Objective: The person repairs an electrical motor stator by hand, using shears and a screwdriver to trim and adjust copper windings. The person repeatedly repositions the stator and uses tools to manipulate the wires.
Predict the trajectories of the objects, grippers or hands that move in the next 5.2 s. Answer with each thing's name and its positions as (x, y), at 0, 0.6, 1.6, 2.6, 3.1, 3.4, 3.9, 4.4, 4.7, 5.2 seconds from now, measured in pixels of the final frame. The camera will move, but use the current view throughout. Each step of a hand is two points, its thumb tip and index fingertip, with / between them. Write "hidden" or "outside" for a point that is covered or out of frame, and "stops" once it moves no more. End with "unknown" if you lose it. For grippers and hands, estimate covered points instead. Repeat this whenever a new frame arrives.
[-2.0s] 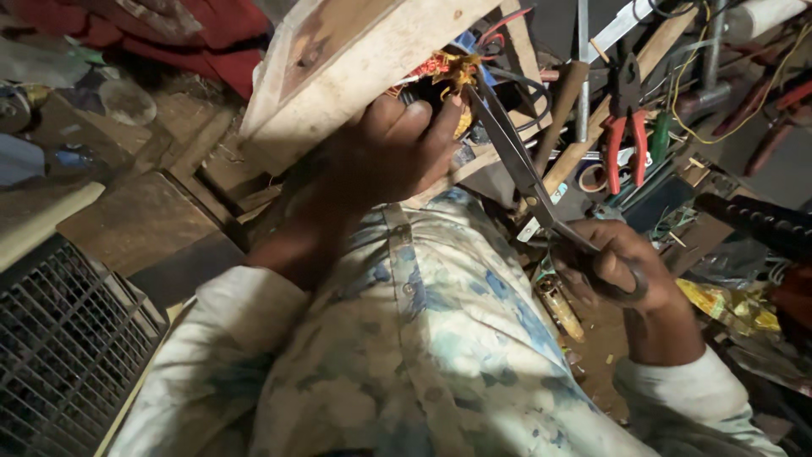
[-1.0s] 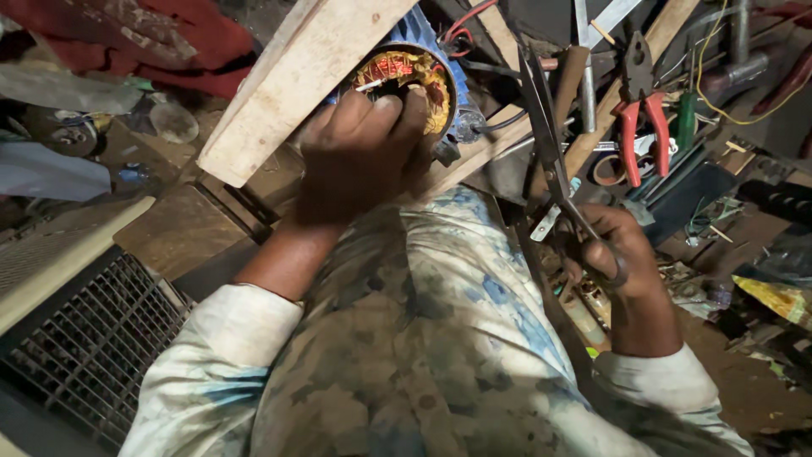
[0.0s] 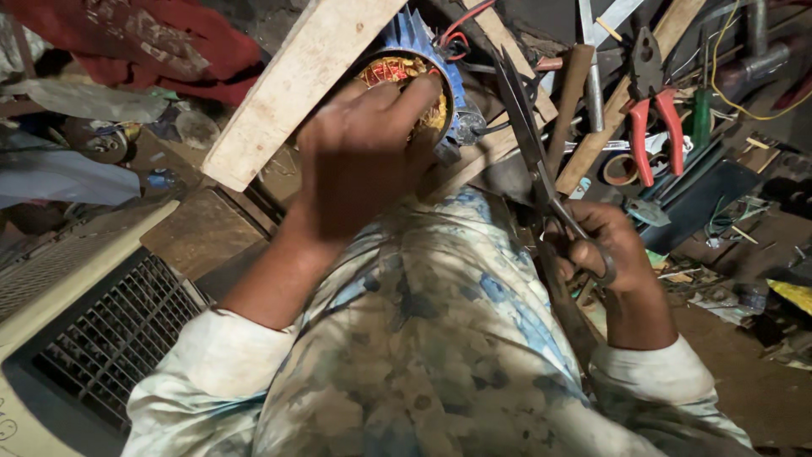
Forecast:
large metal shears: (544, 184) (541, 190) (527, 203) (539, 172) (529, 173) (517, 170) (509, 174) (495, 165) (567, 127) (569, 134)
left hand: (426, 124)/(428, 94) (430, 126)/(403, 133) (425, 140)/(415, 117) (420, 122)/(401, 126) (425, 129)/(405, 131) (425, 129)/(408, 129) (425, 127)/(409, 126) (428, 129)/(412, 124) (425, 129)/(413, 116) (411, 111)/(431, 77)
right hand: (585, 253)/(547, 234) (586, 266)/(548, 244) (610, 257)/(556, 271) (627, 216)/(584, 241) (599, 234)/(569, 239) (575, 236)/(557, 244) (576, 229)/(547, 243) (501, 230)/(510, 226) (547, 201)/(562, 191) (541, 170)/(578, 163)

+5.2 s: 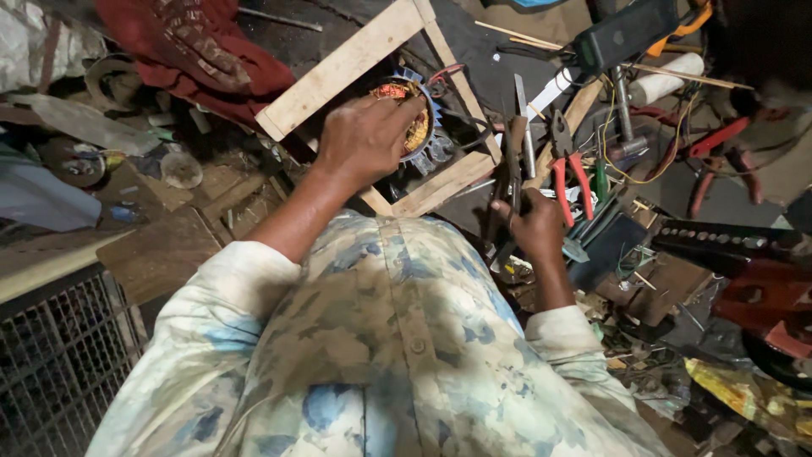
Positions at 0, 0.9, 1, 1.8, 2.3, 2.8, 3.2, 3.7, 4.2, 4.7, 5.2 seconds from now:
large metal shears: (510, 178) (513, 174) (514, 174) (514, 178) (482, 184) (477, 173) (462, 170) (500, 166) (526, 161) (565, 135) (510, 127)
left hand: (403, 124)/(420, 101) (404, 115)/(410, 110) (404, 118)/(412, 108) (410, 126)/(419, 114) (413, 122)/(423, 107) (413, 121)/(423, 104) (409, 121)/(421, 102) (410, 131)/(432, 100) (409, 132)/(422, 105) (409, 129)/(417, 112) (412, 128)/(402, 128)
right hand: (490, 202)/(517, 202) (493, 199)/(524, 197) (492, 199)/(524, 199) (494, 208)/(512, 201) (537, 237)/(508, 250) (544, 215)/(525, 245) (502, 230)/(494, 238) (503, 225)/(502, 224) (503, 202)/(532, 200) (550, 188)/(563, 177) (436, 114)/(428, 89)

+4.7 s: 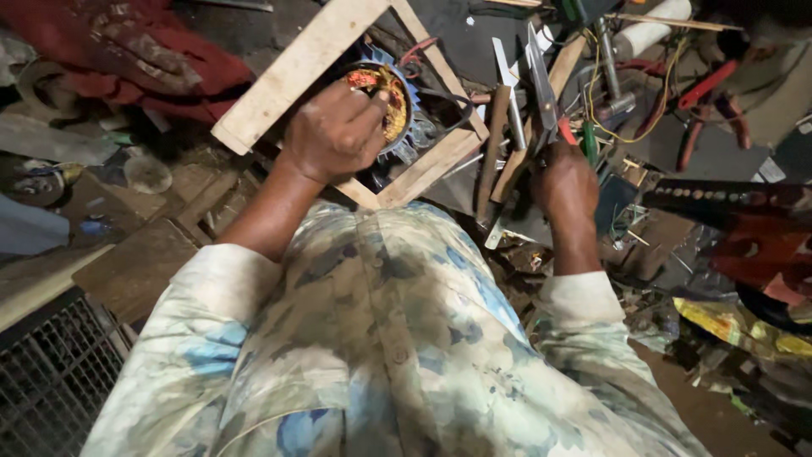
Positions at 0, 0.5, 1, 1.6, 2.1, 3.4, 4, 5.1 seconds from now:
large metal shears: (547, 108) (486, 130) stops
wooden frame stand: (358, 95) (358, 95) (358, 95) (358, 95) (358, 95) (358, 95) (358, 95) (336, 90)
left hand: (377, 120)/(383, 100) (380, 118)/(369, 120) (378, 120)/(372, 113) stops
right hand: (535, 160)/(548, 147) (405, 100)/(391, 74) (417, 88)/(414, 70) (418, 92)/(418, 80) (420, 100)/(412, 83) (392, 76)/(419, 74) (411, 86)/(428, 93) (401, 90)/(419, 92)

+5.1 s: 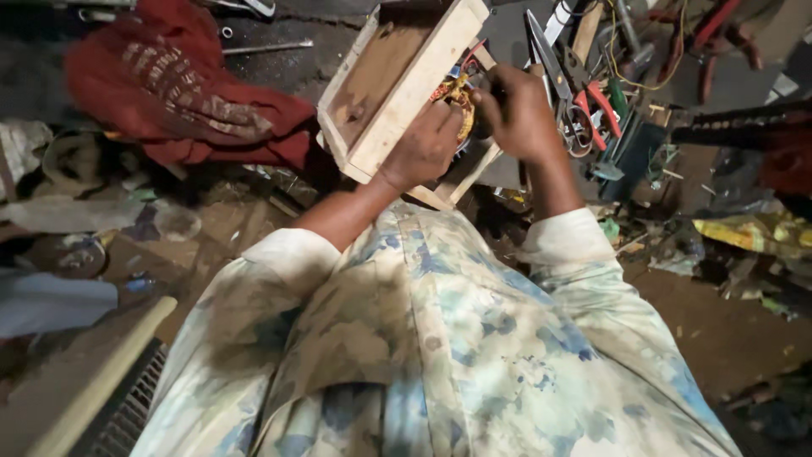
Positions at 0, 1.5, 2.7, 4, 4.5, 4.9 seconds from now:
green-handled screwdriver: (615, 91) (639, 103) (474, 176) (458, 176) (427, 141) (480, 156)
blue motor stator with copper windings: (447, 112) (437, 129) (422, 136) (423, 136) (427, 129) (415, 138)
wooden frame stand: (412, 102) (450, 113) (434, 129) (429, 124) stops
left hand: (459, 127)/(465, 115) (482, 85)/(467, 87) (498, 91)/(502, 88) (456, 101)/(459, 94) (455, 96)/(462, 87) (473, 93)/(473, 89)
right hand: (476, 89)/(492, 87) (644, 99)/(675, 82) (483, 186)/(495, 184) (474, 181)/(483, 171) (413, 169)/(420, 167) (491, 147)/(494, 140)

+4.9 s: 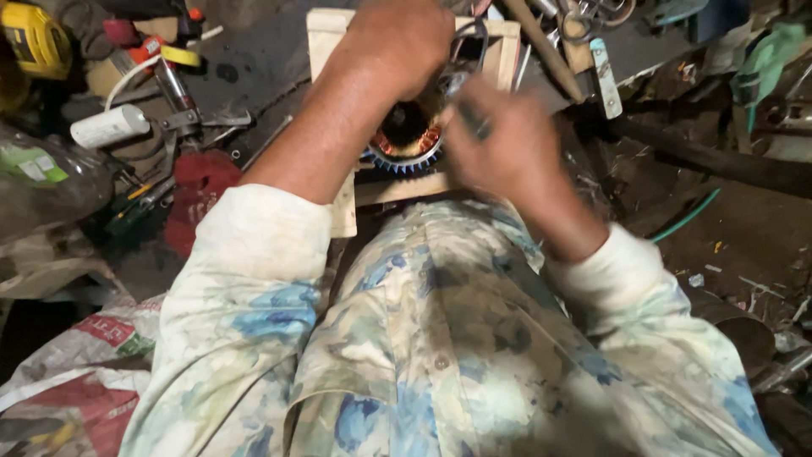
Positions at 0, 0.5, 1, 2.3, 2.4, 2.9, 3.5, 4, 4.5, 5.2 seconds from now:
green-handled screwdriver: (464, 112) (404, 130) (490, 179) (416, 127) (413, 127) (432, 148) (521, 140) (527, 149) (492, 163) (476, 176)
blue motor stator with copper windings: (405, 131) (407, 118) (405, 129) (410, 114) (411, 115) (400, 130) (407, 127) (406, 130) stops
left hand: (430, 48)/(431, 42) (415, 61)/(421, 48) (428, 67)/(443, 72) (415, 56)/(422, 40) (418, 57)/(424, 39) (437, 50)/(431, 51) (430, 66)/(420, 70) (431, 93)/(413, 93) (433, 85)/(419, 88) (427, 77)/(420, 78)
right hand: (445, 110)/(447, 97) (379, 178)/(387, 172) (476, 175)/(485, 170) (397, 161)/(401, 158) (389, 164)/(392, 160) (425, 139)/(435, 134) (522, 145)/(526, 138) (528, 156)/(527, 150) (501, 174)/(494, 159) (484, 191)/(478, 168)

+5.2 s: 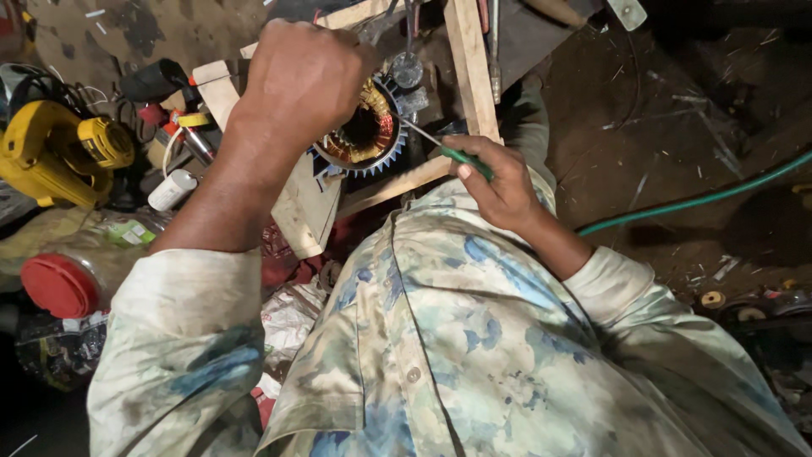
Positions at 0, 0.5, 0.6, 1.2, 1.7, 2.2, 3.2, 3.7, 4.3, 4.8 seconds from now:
green-handled screwdriver: (449, 151) (433, 149) (428, 146) (450, 106) (427, 126) (415, 127) (412, 136) (404, 136) (405, 127) (476, 115)
left hand: (353, 67)/(350, 69) (354, 57)/(347, 62) (355, 56)/(348, 61) (362, 56)/(362, 60) (370, 61)/(371, 57) (374, 45)/(369, 48) (375, 43)/(371, 50) (371, 46)/(369, 46) (367, 52)/(365, 57) (365, 53)/(355, 59)
right hand: (461, 164)/(451, 141) (443, 163)/(435, 139) (440, 160)/(433, 134) (453, 127)/(452, 100) (447, 159)/(433, 130) (436, 164)/(419, 125) (428, 167)/(414, 133) (419, 169)/(404, 135) (420, 156)/(403, 127) (483, 137)/(479, 105)

